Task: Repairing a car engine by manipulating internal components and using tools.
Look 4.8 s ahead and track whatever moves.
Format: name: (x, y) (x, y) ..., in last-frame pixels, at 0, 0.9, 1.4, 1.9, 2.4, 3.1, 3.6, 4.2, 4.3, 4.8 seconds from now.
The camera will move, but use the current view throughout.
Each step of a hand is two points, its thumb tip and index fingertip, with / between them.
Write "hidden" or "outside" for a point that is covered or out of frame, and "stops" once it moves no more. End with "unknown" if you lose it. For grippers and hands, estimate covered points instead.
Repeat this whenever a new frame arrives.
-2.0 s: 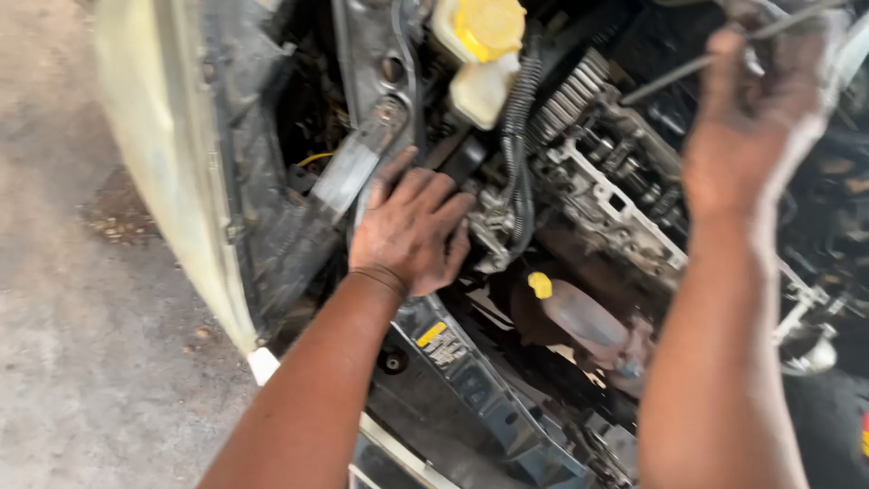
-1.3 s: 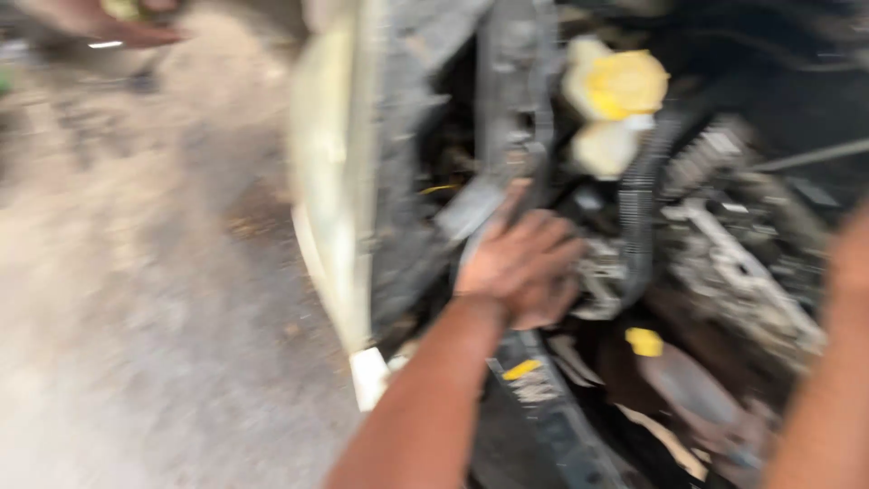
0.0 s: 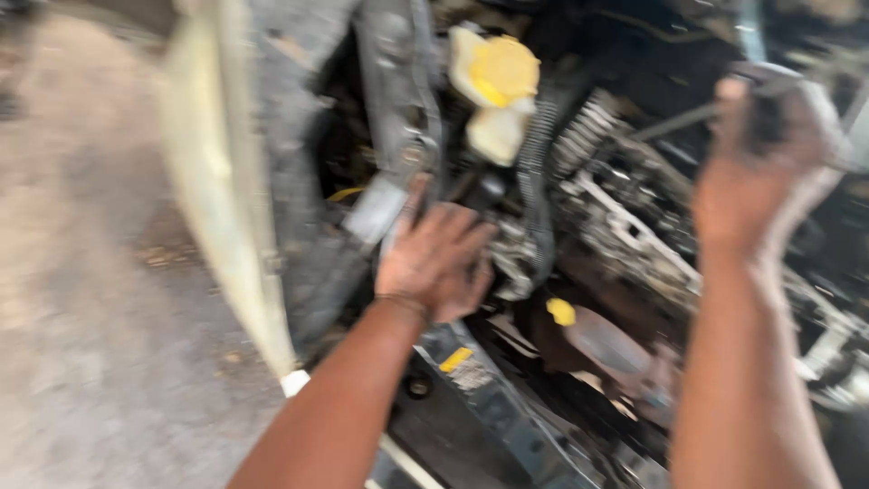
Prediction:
metal T-handle socket wrench: (726, 106) (783, 133) (812, 175) outside (763, 310) (749, 312) (744, 313) stops
left hand: (480, 262)/(487, 226) (499, 202)/(510, 120) (613, 162)/(598, 175) (618, 173)/(604, 166) (662, 168)/(637, 162) (774, 209)/(727, 205) (660, 230)/(638, 219) (655, 241)/(629, 228) (651, 242)/(624, 231) (651, 249)/(628, 245)
right hand: (734, 87)/(736, 96) (729, 138)/(772, 110) (763, 159)/(774, 143) outside/(855, 292) (754, 289)/(768, 289) (733, 284)/(746, 284) (728, 285)/(742, 287) stops

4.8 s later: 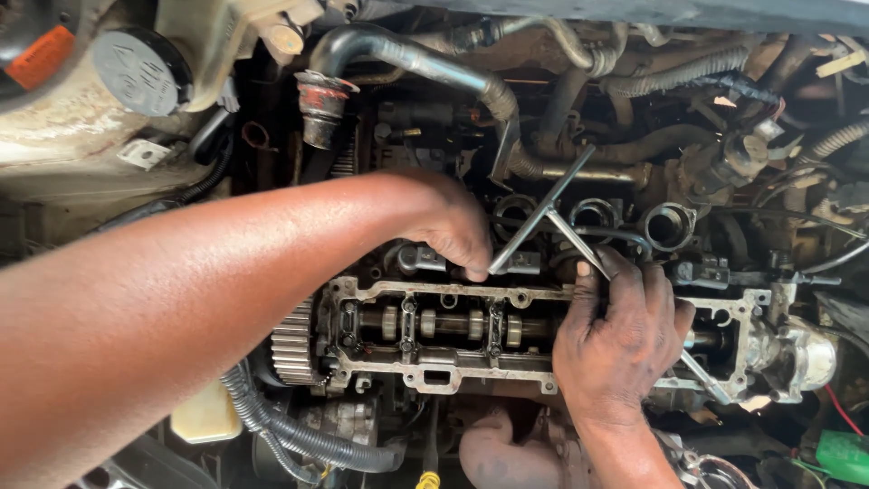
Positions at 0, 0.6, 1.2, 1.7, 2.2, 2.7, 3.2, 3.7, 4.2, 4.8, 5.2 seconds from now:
left hand: (483, 278)/(480, 262) (444, 263)/(436, 248) (441, 258)/(446, 236) (453, 275)/(444, 259) (444, 270)/(438, 261) (459, 267)/(458, 245) (461, 244)/(465, 232) (437, 257)/(457, 246) (422, 273)/(441, 270) (437, 273)/(465, 273) (441, 281)/(465, 257)

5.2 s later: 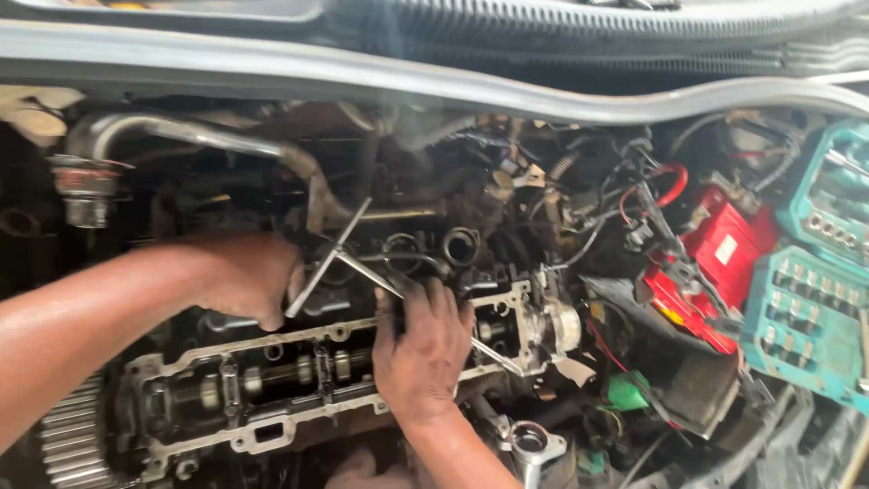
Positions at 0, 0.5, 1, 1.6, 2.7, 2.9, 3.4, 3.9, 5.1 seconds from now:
left hand: (266, 327)/(291, 300) (267, 329)/(274, 315) (254, 321)/(288, 315) (261, 326)/(292, 315) (233, 302)/(282, 303) (243, 321)/(249, 329) (246, 338)/(259, 327) (272, 346)/(283, 320) (271, 350)/(283, 318)

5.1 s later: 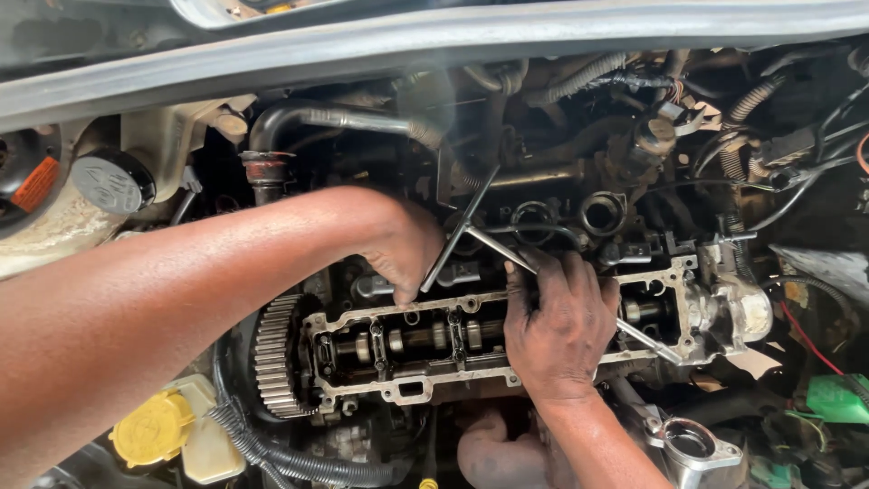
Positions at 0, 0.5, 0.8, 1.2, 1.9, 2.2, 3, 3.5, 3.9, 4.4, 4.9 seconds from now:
metal T-handle socket wrench: (559, 285) (556, 286) (554, 285) (555, 288) (553, 292) (552, 291) (555, 288) (552, 284) (550, 290) (563, 307) (585, 308)
left hand: (402, 308)/(414, 279) (406, 306)/(406, 280) (410, 302)/(408, 281) (403, 302)/(400, 281) (405, 303)/(399, 281) (410, 287)/(403, 280) (412, 286)/(405, 273) (393, 293)/(416, 282) (400, 292)/(407, 278) (403, 296)/(409, 277) (413, 299)/(396, 269)
right hand: (513, 265)/(527, 254) (510, 267)/(525, 254) (510, 267)/(523, 252) (510, 267)/(524, 256) (510, 271)/(523, 258) (507, 270)/(522, 257) (510, 268)/(524, 251) (509, 265)/(522, 248) (509, 272)/(523, 253) (519, 283)/(532, 266) (535, 296)/(556, 277)

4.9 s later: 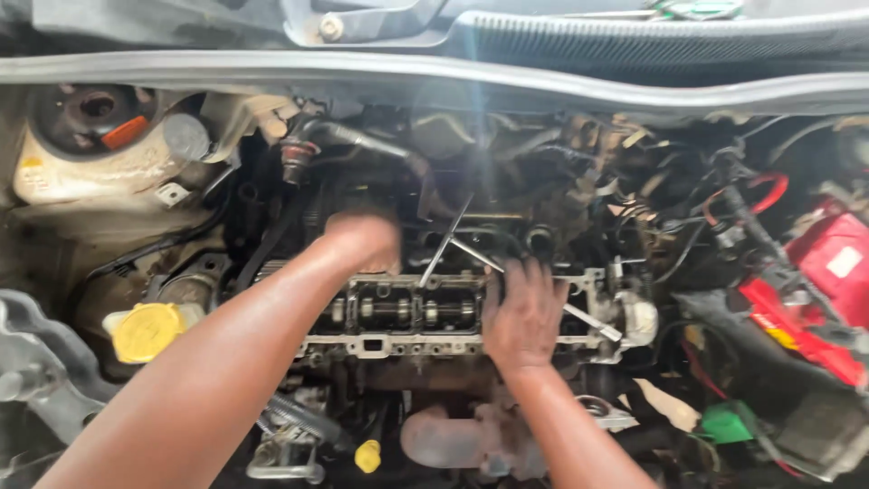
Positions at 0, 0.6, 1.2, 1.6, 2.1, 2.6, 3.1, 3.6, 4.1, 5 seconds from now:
metal T-handle socket wrench: (524, 283) (513, 288) (525, 289) (523, 285) (516, 313) (509, 313) stops
small metal engine part: hidden (431, 222) (669, 12) hidden hidden hidden hidden hidden hidden hidden
left hand: (390, 270)/(380, 248) (425, 221)/(419, 209) (660, 13)/outside (386, 276)/(372, 242) (392, 271)/(390, 231) (390, 269)/(388, 230) (393, 270)/(390, 233) stops
right hand: (488, 272)/(506, 260) (484, 277)/(498, 262) (493, 283)/(505, 261) (486, 277)/(498, 262) (463, 291)/(482, 294) (470, 227)/(464, 209) (461, 271)/(449, 228) (456, 265)/(443, 213) (528, 241)/(530, 213) (522, 276)/(502, 231)

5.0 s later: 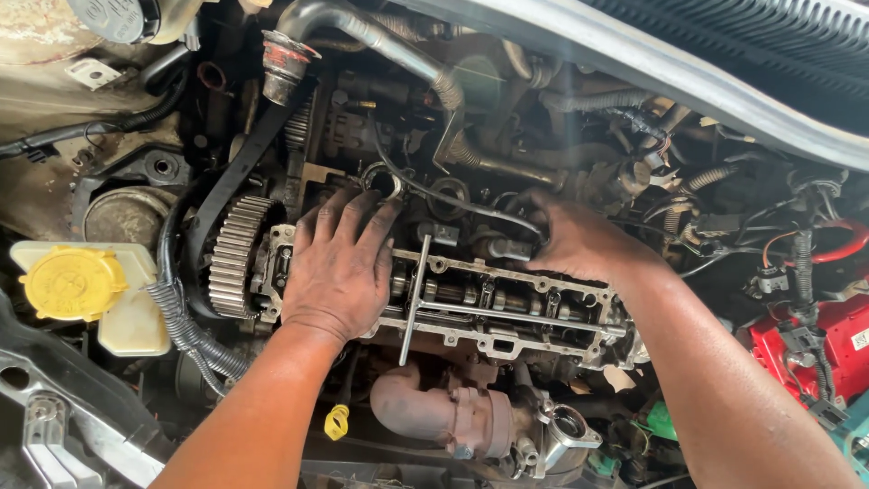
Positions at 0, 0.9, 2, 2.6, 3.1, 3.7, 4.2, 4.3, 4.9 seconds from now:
metal T-handle socket wrench: (509, 316) (509, 316) (700, 325) (649, 295) (637, 308) (629, 281) (623, 300) (621, 303) (646, 300)
right hand: (533, 268)/(519, 204) (538, 271)/(532, 190) (682, 331)/(669, 301) (692, 300)/(680, 286) (780, 382)/(723, 304) (654, 350)/(743, 277) (741, 340)/(721, 261) (718, 346)/(743, 273) (751, 327)/(675, 256)

